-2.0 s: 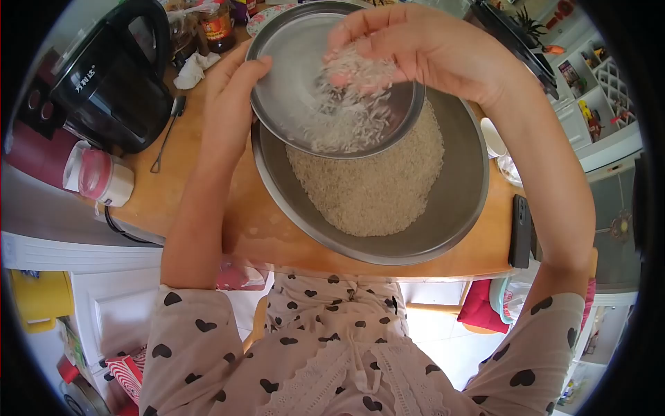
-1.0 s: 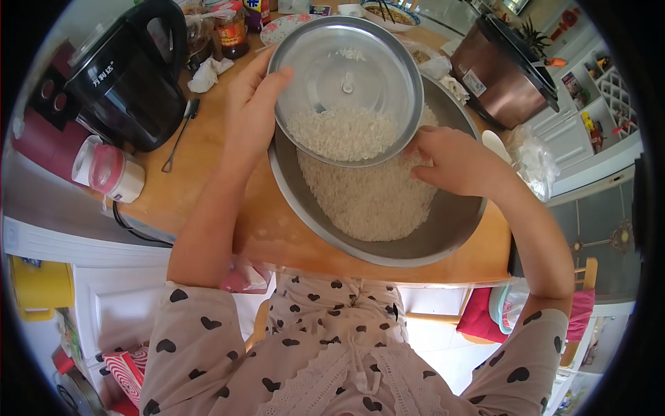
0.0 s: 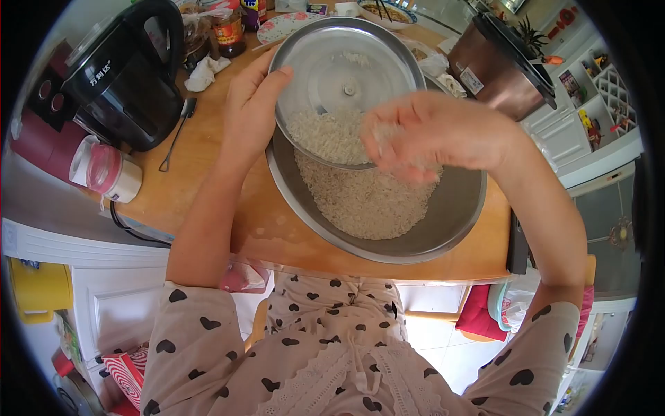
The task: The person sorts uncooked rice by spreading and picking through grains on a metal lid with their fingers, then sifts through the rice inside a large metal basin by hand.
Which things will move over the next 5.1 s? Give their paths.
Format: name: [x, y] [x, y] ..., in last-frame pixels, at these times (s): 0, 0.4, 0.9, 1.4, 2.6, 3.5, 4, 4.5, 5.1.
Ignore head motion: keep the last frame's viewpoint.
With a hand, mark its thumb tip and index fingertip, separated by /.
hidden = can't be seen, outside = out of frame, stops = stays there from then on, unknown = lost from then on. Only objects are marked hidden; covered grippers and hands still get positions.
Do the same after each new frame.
right hand: [390, 161]/[387, 164] [383, 7]/[356, 16] [436, 131]/[425, 122] [350, 231]/[350, 205] [448, 53]/[423, 52] [397, 223]/[387, 223] [362, 50]/[344, 62] [455, 69]/[435, 72] [354, 219]/[350, 182]

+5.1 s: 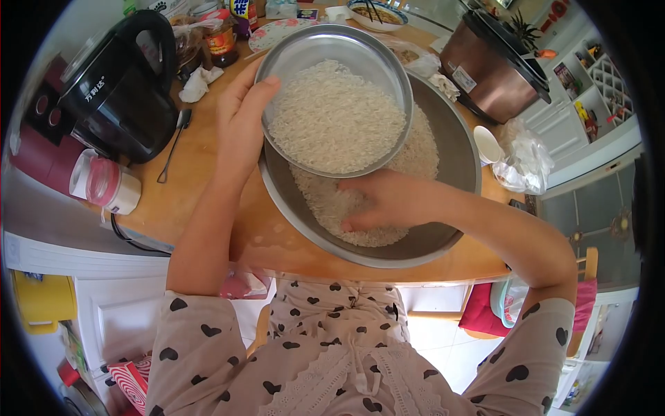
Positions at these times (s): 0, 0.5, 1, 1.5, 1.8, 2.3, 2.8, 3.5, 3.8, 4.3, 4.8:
round metal lid: [333, 102] [334, 101] [333, 101] [335, 100] [341, 91] [393, 144] [400, 164] [407, 156] [407, 157] [409, 163] [411, 164]
right hand: [349, 225]/[345, 187] [402, 223]/[400, 221] [331, 31]/[317, 37] [395, 43]/[372, 35] [438, 94]/[427, 63] [457, 142]/[443, 116] [464, 133]/[450, 117] [467, 121]/[453, 102] [467, 123]/[453, 104] [468, 125]/[453, 106] [466, 126]/[451, 109]

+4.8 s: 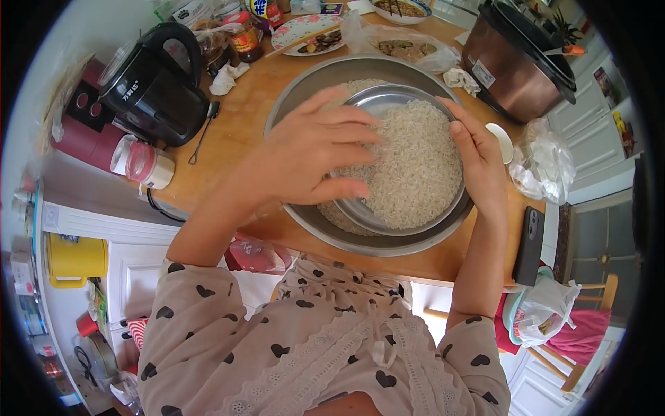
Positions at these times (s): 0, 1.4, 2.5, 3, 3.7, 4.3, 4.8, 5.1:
left hand: [372, 196]/[357, 158] [363, 125]/[380, 107] [366, 96]/[393, 107] [375, 136]/[388, 129] [374, 191]/[360, 181] [391, 243]/[394, 209] [394, 270]/[422, 220] [400, 209]/[417, 148]

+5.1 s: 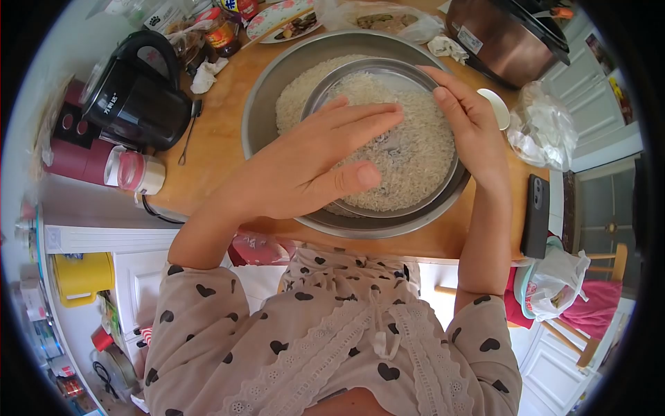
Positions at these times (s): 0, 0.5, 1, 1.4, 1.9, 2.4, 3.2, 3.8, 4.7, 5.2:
left hand: [381, 186]/[398, 118] [373, 131]/[379, 92] [367, 196]/[362, 168] [375, 172]/[381, 142] [357, 162]/[360, 141] [402, 231]/[419, 191] [400, 154]/[409, 107] [403, 194]/[415, 142] [385, 154]/[384, 101] [365, 222]/[381, 188]

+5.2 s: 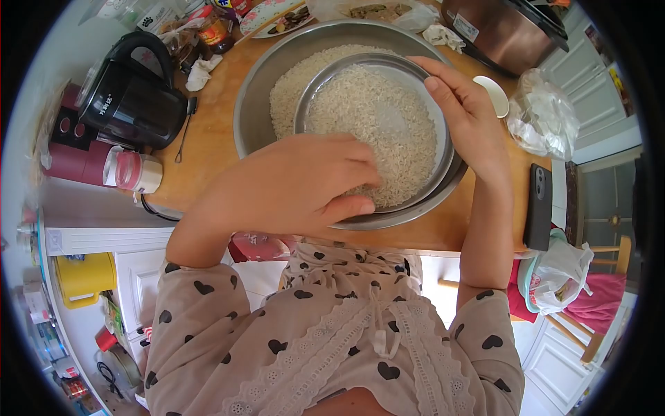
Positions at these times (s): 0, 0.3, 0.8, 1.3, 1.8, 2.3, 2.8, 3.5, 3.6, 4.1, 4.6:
round metal lid: [374, 132] [375, 132] [373, 132] [375, 132] [376, 132] [375, 132] [369, 114] [342, 100] [329, 104] [185, 155] [169, 249]
left hand: [357, 213]/[374, 178] [376, 145]/[388, 92] [371, 225]/[404, 191] [340, 134]/[364, 97] [346, 121]/[367, 82] [353, 148]/[374, 115] [301, 100]/[308, 104] [271, 72]/[279, 71] [262, 74]/[275, 70] [130, 180]/[145, 160] [149, 277]/[153, 261]
right hand: [429, 79]/[414, 65] [429, 78]/[414, 65] [430, 80]/[416, 66] [430, 80]/[415, 66] [430, 80]/[415, 66] [430, 79]/[414, 66] [444, 66]/[426, 52] [474, 53]/[444, 40] [473, 54]/[442, 43] [462, 58]/[432, 54] [474, 51]/[447, 43]

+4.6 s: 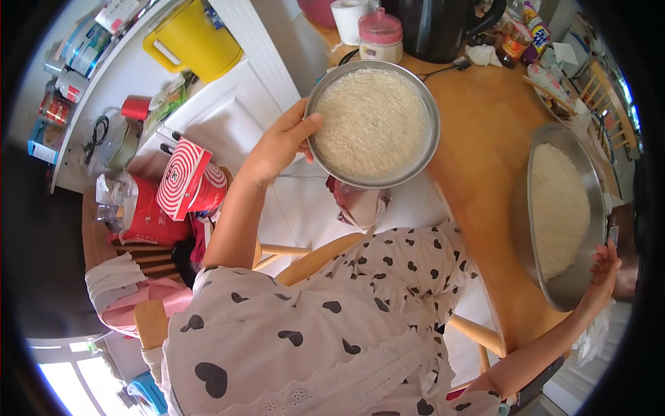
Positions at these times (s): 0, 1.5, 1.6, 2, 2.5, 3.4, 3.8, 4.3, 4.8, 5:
round metal lid: [372, 124] [348, 196] [350, 196] [354, 197] [335, 198] [592, 148] [578, 141] [574, 139] [571, 137] [576, 141]
left hand: [321, 116]/[329, 109] [333, 192]/[327, 189] [339, 190]/[333, 186] [344, 186]/[339, 178] [315, 192]/[317, 186] [567, 87]/[567, 87] [552, 93]/[552, 85] [553, 93]/[552, 81] [546, 87]/[544, 75] [556, 97]/[553, 84]
right hand: [616, 261]/[610, 241] [610, 257]/[608, 245] [610, 258]/[608, 246] [611, 260]/[610, 247] [613, 258]/[611, 243] [580, 261]/[579, 251] [541, 266]/[533, 250] [562, 245]/[562, 229] [526, 215]/[529, 212] [522, 227]/[518, 230]

